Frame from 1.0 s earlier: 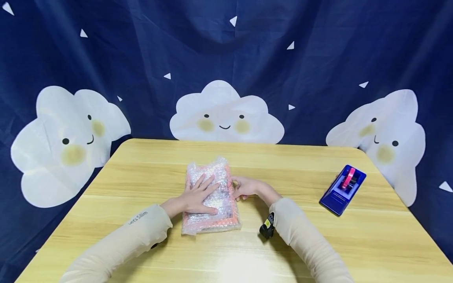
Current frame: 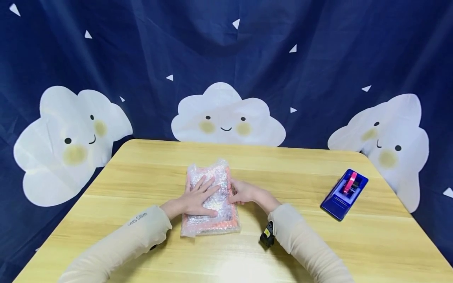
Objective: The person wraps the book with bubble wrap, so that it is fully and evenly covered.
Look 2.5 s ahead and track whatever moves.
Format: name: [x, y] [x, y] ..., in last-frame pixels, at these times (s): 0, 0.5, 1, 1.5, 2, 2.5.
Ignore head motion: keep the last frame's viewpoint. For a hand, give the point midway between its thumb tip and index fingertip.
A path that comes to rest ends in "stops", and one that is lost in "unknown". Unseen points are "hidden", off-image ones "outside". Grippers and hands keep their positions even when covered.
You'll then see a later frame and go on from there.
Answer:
right hand: [225, 196] [223, 187] [225, 196] [229, 198] [230, 198] [235, 197]

